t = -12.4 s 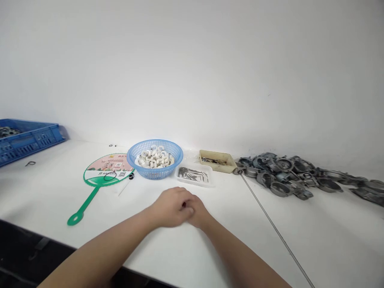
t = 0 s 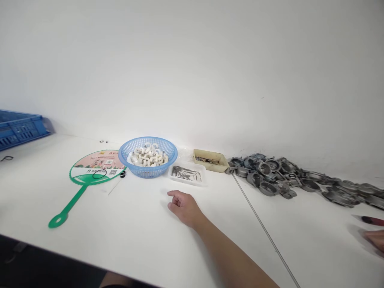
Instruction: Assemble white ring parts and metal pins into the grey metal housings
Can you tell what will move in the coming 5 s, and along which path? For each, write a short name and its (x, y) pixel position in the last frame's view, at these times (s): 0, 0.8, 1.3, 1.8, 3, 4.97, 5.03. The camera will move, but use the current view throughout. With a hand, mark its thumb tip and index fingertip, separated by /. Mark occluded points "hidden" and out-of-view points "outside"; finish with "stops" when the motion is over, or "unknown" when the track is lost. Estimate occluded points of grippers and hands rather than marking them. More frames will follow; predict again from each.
left hand: outside/(185, 285) (174, 195)/(176, 192) (145, 154)/(150, 151) (139, 156)/(143, 154) (172, 195)/(176, 179) (85, 161)/(88, 151) (85, 161)/(87, 151)
right hand: (171, 204)/(167, 196) (172, 202)/(170, 200) (171, 199)/(169, 193) (171, 198)/(170, 192) (172, 195)/(168, 186) unknown

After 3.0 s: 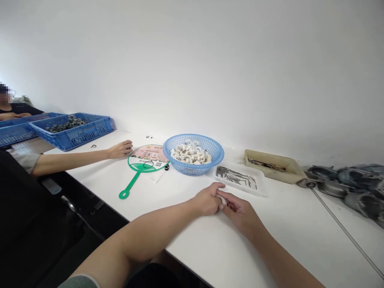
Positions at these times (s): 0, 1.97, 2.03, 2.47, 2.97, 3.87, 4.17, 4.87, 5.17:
grey metal housing: hidden (140, 151) (140, 150) (157, 173) (230, 207) (222, 197) (214, 192) (221, 211) (222, 211)
left hand: (220, 203)/(224, 186) (138, 156)/(140, 148) (138, 156)/(139, 148) (154, 179)/(160, 164) (224, 209)/(225, 189) (233, 203)/(218, 187) (222, 200)/(209, 182) (220, 222)/(227, 199) (219, 221)/(227, 198)

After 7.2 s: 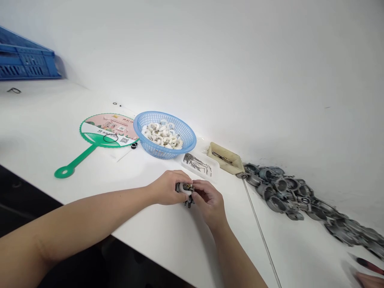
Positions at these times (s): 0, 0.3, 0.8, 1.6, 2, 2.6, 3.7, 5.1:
left hand: (187, 196)/(195, 187) (188, 197)/(193, 180) (185, 197)/(193, 179) (188, 197)/(192, 176) (188, 197)/(191, 177) (189, 197)/(192, 176) (187, 194)/(192, 174) (187, 195)/(191, 178)
right hand: (194, 193)/(192, 186) (194, 192)/(191, 186) (194, 193)/(192, 187) (194, 194)/(191, 187) (194, 193)/(192, 186) (213, 175)/(212, 173) (186, 156)/(190, 155) (203, 155)/(200, 153)

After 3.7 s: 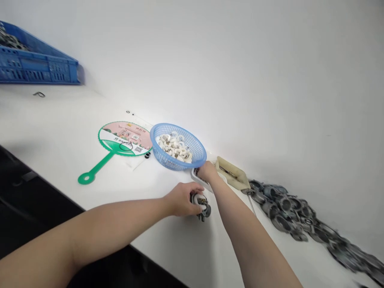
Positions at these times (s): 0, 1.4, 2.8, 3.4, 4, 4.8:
thin metal pin: hidden (210, 169) (206, 213) (205, 211) (205, 213) hidden
right hand: (194, 170)/(198, 169) (212, 171)/(208, 169) (206, 214)/(207, 217) (206, 215)/(205, 213) (205, 216)/(205, 213) (204, 217)/(206, 204)

